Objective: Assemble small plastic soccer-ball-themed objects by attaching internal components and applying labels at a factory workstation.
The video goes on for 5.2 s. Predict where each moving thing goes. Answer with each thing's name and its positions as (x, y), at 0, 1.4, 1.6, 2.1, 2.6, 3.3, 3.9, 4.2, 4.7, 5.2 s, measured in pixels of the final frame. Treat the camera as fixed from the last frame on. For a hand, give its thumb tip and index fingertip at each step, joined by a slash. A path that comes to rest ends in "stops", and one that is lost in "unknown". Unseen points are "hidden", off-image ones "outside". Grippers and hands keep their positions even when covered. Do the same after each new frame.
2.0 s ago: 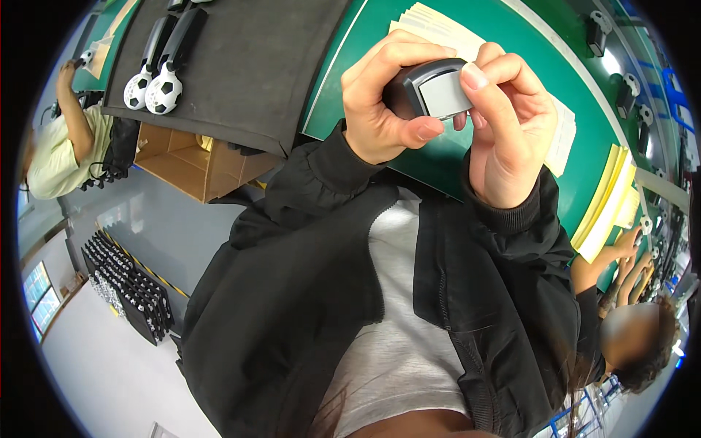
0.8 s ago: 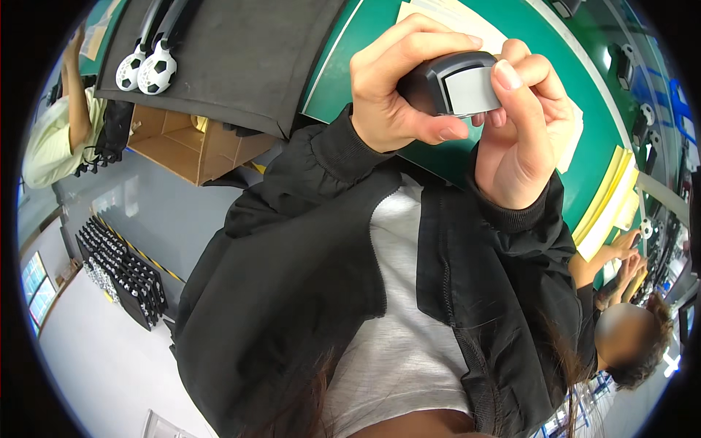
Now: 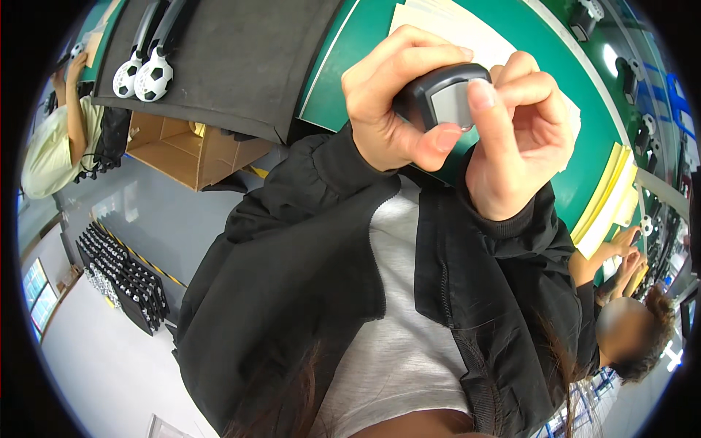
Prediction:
soccer-ball toy with black handle: (435, 96) (439, 97) (439, 97) (432, 89) (412, 24) (634, 44) stops
soccer-ball toy with black handle: hidden hidden hidden hidden outside outside outside outside (332, 49) (426, 49)
gray sticker: (452, 105) (461, 104) (462, 104) (443, 96) (452, 26) hidden hidden hidden hidden hidden
gray sticker: hidden hidden hidden hidden hidden hidden hidden (427, 37) (487, 5) (501, 13)
left hand: (468, 168)/(463, 51) (470, 175)/(459, 49) (475, 165)/(461, 48) (447, 134)/(449, 50) (390, 68)/(363, 8) outside outside outside outside (482, 88)/(441, 10)
right hand: (476, 95)/(489, 115) (489, 88)/(490, 101) (485, 86)/(493, 104) (484, 72)/(511, 67) (445, 46)/outside outside (438, 55)/(440, 42) (437, 55)/(435, 48) (484, 18)/(492, 4) (485, 32)/(498, 35)

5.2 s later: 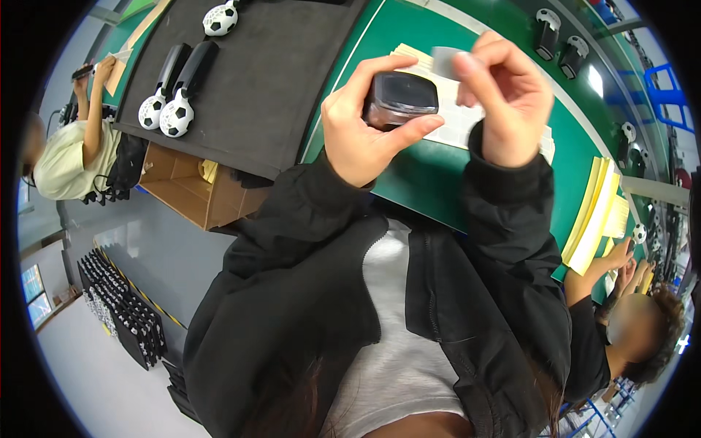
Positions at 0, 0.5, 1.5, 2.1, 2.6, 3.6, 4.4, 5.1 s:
soccer-ball toy with black handle: (399, 101) (413, 126) (405, 128) outside (560, 44) stops
soccer-ball toy with black handle: outside outside outside outside outside (336, 119) (362, 113) (362, 90)
gray sticker: (447, 62) (413, 124) (408, 124) hidden hidden hidden hidden hidden
gray sticker: hidden hidden hidden hidden hidden hidden (426, 85) (397, 44)
left hand: (437, 124)/(407, 68) (440, 156)/(416, 98) (411, 141)/(390, 81) (291, 67)/(283, 62) (319, 4)/outside (313, 54)/(362, 66) (338, 80)/(349, 57) (353, 92)/(365, 42)
right hand: (436, 80)/(447, 81) (415, 117)/(432, 126) (420, 116)/(431, 87) outside (440, 85)/(444, 76) (421, 103)/(428, 91) (416, 89)/(416, 82) (399, 46)/(410, 42)

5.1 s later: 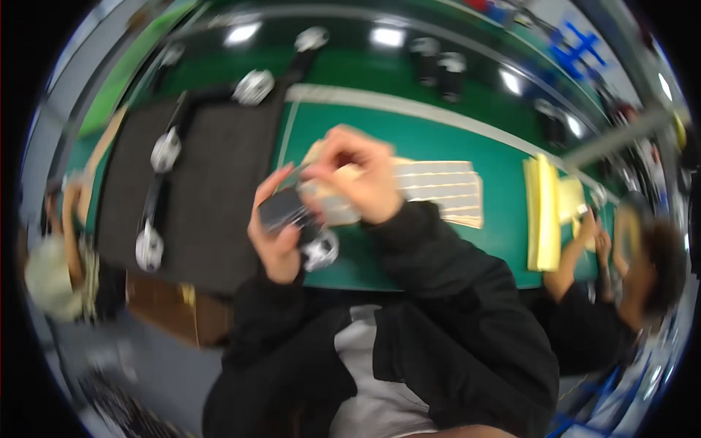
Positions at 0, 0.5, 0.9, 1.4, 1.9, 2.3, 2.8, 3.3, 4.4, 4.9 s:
soccer-ball toy with black handle: (296, 222) (280, 247) (289, 254) (295, 255) (299, 253) (302, 252) (291, 255) (285, 210) (457, 95) (457, 95)
gray sticker: (310, 175) (302, 235) (304, 249) (302, 254) (306, 254) (305, 254) (301, 253) (316, 180) hidden hidden
left hand: (289, 227)/(288, 174) (328, 253)/(298, 205) (335, 264)/(302, 217) (340, 264)/(304, 222) unknown
right hand: (312, 176)/(319, 170) (309, 227)/(317, 229) (311, 241)/(319, 242) (309, 243)/(313, 244) (311, 243)/(317, 244) (309, 245)/(319, 246) (317, 217)/(321, 206) (313, 200)/(306, 165) (372, 160)/(375, 153) (365, 195)/(368, 178)

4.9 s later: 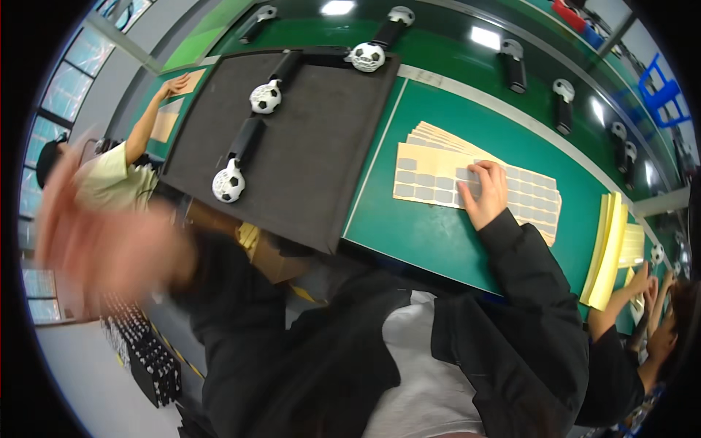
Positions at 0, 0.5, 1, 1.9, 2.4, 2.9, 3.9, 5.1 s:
soccer-ball toy with black handle: (275, 83) (278, 66) (234, 145) (247, 153) (185, 290) (199, 372) (200, 358) (179, 328)
soccer-ball toy with black handle: (237, 162) (237, 162) (237, 162) (231, 171) (195, 266) (196, 344) (206, 336) (172, 293)
soccer-ball toy with black handle: (347, 56) (347, 56) (343, 58) (406, 16) stops
black foam tray: (283, 148) (283, 148) (283, 148) (283, 148) (265, 122) (226, 162) (193, 209) (148, 234)
left hand: (140, 132)/(135, 100) (285, 71)/(264, 68) (240, 113)/(229, 123) (253, 136)/(255, 141) (163, 285)/(173, 260) (180, 375)/(163, 337) (189, 377)/(179, 348) (150, 326)/(157, 282)
right hand: (462, 184)/(470, 169) (461, 181)/(471, 171) (371, 74)/(368, 52) (401, 108)/(416, 89) (340, 53)/(359, 44) (162, 63)/(154, 50) (154, 161)/(133, 171) (234, 141)/(238, 130)

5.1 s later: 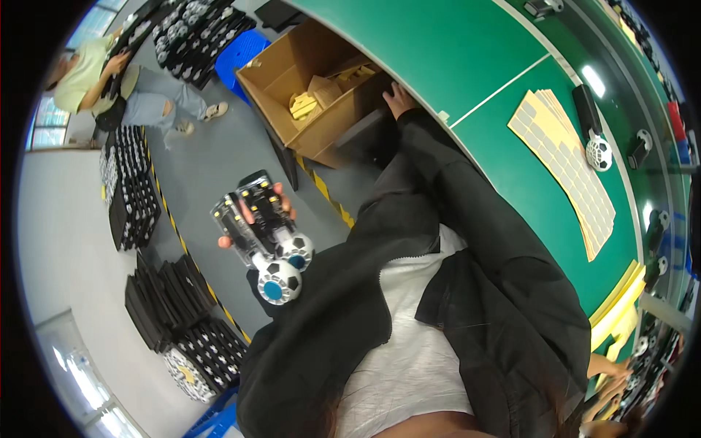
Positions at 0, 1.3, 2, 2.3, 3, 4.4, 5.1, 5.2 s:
soccer-ball toy with black handle: (276, 222) hidden hidden hidden hidden hidden (78, 144) (53, 143)
right hand: (383, 91)/(391, 82) (192, 38)/(212, 2) (152, 50)/(155, 35) unknown

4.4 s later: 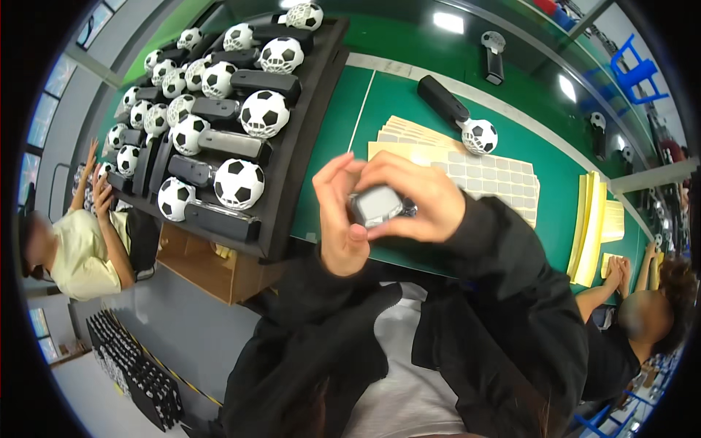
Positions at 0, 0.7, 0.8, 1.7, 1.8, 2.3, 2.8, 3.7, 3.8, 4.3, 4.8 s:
soccer-ball toy with black handle: (380, 206) (540, 93) (549, 87) (549, 87) (549, 87) (549, 87) hidden hidden hidden hidden hidden
soccer-ball toy with black handle: hidden (423, 224) (411, 230) (387, 195) (399, 185) (411, 200) (421, 215) (427, 218) (426, 219) (431, 204) (482, 45)
gray sticker: hidden hidden hidden (421, 169) (432, 152) (433, 193) (434, 215) (440, 221) (439, 222) (427, 214) hidden
left hand: (383, 215)/(346, 160) (398, 208)/(377, 186) (392, 236)/(369, 205) (407, 211)/(384, 162) (419, 203)/(403, 151) (436, 230)/(420, 165) (454, 247)/(434, 190) (457, 248)/(436, 188) (459, 246)/(440, 196) (438, 221)/(418, 168) (409, 199)/(407, 197)
right hand: (372, 226)/(367, 186) (480, 50)/(486, 53) (442, 103)/(442, 92) (420, 168)/(430, 160) (431, 155)/(444, 137) (442, 188)/(448, 190) (444, 212)/(451, 210) (450, 212)/(463, 218) (448, 217)/(463, 218) (420, 227)/(415, 188) (475, 57)/(481, 49)

